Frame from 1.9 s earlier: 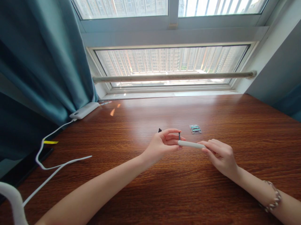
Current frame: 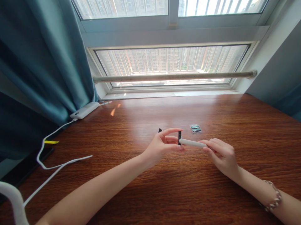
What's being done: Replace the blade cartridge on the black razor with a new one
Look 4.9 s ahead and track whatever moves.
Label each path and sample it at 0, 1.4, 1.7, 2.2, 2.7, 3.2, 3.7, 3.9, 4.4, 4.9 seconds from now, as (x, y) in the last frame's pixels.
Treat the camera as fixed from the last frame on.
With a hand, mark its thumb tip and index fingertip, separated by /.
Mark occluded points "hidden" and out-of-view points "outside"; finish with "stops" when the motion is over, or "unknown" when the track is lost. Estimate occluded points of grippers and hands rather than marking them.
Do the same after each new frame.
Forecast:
left hand: (183, 149)/(183, 131) (183, 148)/(184, 143) (182, 146)/(182, 141) (181, 148)/(181, 132) (182, 150)/(182, 133) (184, 152)/(183, 132) (183, 148)/(184, 134) (183, 147)/(185, 134) (183, 147)/(184, 134) (184, 151)/(185, 138)

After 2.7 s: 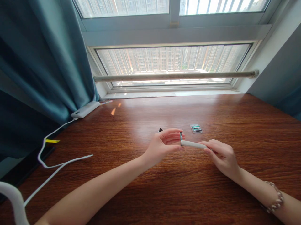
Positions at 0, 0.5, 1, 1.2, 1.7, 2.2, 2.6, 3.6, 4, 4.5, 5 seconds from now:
white toothbrush: (203, 146) (203, 146) (204, 145) (203, 143) (205, 142) (206, 141) (205, 142) (205, 151) (206, 151) (205, 144) (203, 148)
left hand: (183, 150)/(183, 133) (185, 152)/(184, 132) (184, 148)/(185, 133) (184, 147)/(186, 134) (184, 147)/(186, 134) (186, 151)/(186, 138) (183, 145)/(186, 138) (174, 132)/(182, 141) (176, 137)/(184, 141) (174, 133)/(187, 136) (179, 138)/(184, 140)

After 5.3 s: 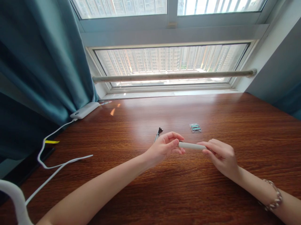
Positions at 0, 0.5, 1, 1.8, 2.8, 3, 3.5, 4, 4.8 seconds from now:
white toothbrush: (202, 148) (201, 143) (201, 142) (203, 143) (200, 145) (200, 140) (199, 140) (201, 138) (203, 139)
left hand: (180, 140)/(183, 140) (185, 155)/(181, 141) (183, 149)/(183, 138) (179, 138)/(179, 137) (176, 135)/(183, 134) (177, 136)/(184, 136) (178, 137)/(182, 136) (182, 144)/(183, 136) (183, 150)/(182, 136)
right hand: (205, 150)/(199, 146) (204, 147)/(200, 144) (204, 146)/(200, 143) (206, 145)/(201, 143) (203, 147)/(198, 144) (203, 144)/(199, 143) (202, 143)/(196, 137) (202, 142)/(198, 139) (204, 140)/(201, 140)

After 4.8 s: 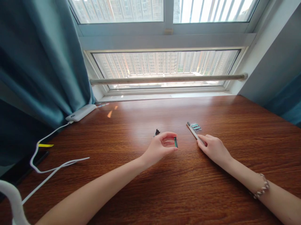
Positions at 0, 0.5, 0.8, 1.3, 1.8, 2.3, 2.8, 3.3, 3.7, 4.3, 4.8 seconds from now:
black and green blade cartridge: (176, 142) (178, 136) (177, 136) (174, 140) (174, 139) (172, 136) (171, 136) (174, 132) (176, 129) (171, 137) (172, 138)
black and silver razor handle: (157, 133) (157, 133) (157, 133) (157, 133) (157, 133) (157, 133) (157, 133) (156, 136) (155, 138) (160, 146) (160, 146)
left hand: (179, 150)/(177, 137) (176, 141)/(176, 131) (172, 135)/(177, 133) (168, 137)/(180, 135) (170, 133)/(177, 133) (174, 137)/(179, 142) (174, 137)/(174, 143) (166, 132)/(162, 138) (161, 134)/(159, 135) (171, 134)/(170, 140) (171, 134)/(171, 140)
right hand: (199, 140)/(197, 140) (202, 136)/(203, 129) (199, 146)/(202, 151) (177, 153)/(166, 136) (172, 148)/(171, 133) (174, 141)/(172, 131) (174, 142)/(172, 133) (173, 138)/(175, 130) (175, 133)/(176, 128) (172, 143)/(172, 132) (171, 144)/(170, 133)

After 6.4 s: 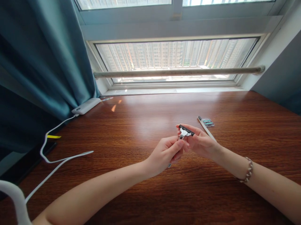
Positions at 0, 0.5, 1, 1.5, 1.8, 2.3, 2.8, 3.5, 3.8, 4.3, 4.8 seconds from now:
black and green blade cartridge: (187, 130) (188, 131) (187, 132) (188, 134) (188, 135) (185, 130) (185, 132) (173, 121) (167, 120) (180, 119) (182, 118)
black and silver razor handle: (176, 148) (177, 149) (177, 149) (177, 151) (176, 152) (175, 147) (176, 148) (169, 140) (167, 139) (180, 137) (181, 136)
clear pack of spare cartridges: (208, 122) (208, 122) (208, 122) (208, 122) (208, 122) (208, 122) (208, 122) (208, 122) (208, 122) (224, 119) (265, 122)
left hand: (184, 140)/(187, 152) (185, 141)/(183, 154) (185, 141)/(182, 155) (186, 144)/(181, 157) (187, 144)/(180, 157) (181, 137)/(180, 148) (181, 138)/(182, 151) (172, 129)/(173, 135) (169, 127)/(172, 131) (183, 125)/(186, 130) (184, 125)/(186, 128)
right hand: (193, 137)/(178, 127) (192, 139)/(180, 127) (193, 140)/(179, 129) (194, 142)/(179, 131) (192, 143)/(179, 133) (188, 136)/(180, 126) (189, 140)/(179, 127) (187, 122)/(183, 117) (211, 123)/(205, 110) (225, 123)/(220, 108) (267, 126)/(262, 109)

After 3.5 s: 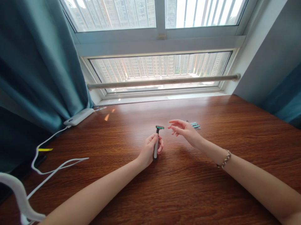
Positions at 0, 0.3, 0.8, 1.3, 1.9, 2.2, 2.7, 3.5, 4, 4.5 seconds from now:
white toothbrush: (188, 122) (188, 122) (188, 122) (188, 122) (188, 122) (205, 138) (245, 132) (282, 149) stops
black and green blade cartridge: (160, 127) (156, 126) (167, 124) (169, 123) (169, 124) (169, 125) (171, 124) (170, 128) (191, 121) (228, 119)
black and silver razor handle: (156, 144) (155, 143) (168, 141) (168, 140) (168, 140) (168, 141) (169, 140) (179, 144) (200, 135) (239, 131)
clear pack of spare cartridges: (195, 126) (195, 126) (209, 121) (244, 121) (249, 124) stops
left hand: (159, 134)/(161, 139) (158, 132)/(161, 136) (170, 130)/(174, 134) (171, 130)/(173, 132) (171, 130)/(174, 133) (171, 130)/(173, 134) (173, 130)/(175, 134) (177, 134)/(176, 137) (185, 141)/(184, 137) (188, 143)/(187, 143)
right hand: (172, 127)/(169, 123) (196, 126)/(191, 115) (210, 125)/(205, 111) (245, 125)/(241, 111) (200, 133)/(204, 134) (202, 135)/(204, 135) (241, 130)/(241, 131) (205, 139)/(203, 140) (199, 138)/(198, 130) (236, 130)/(235, 126)

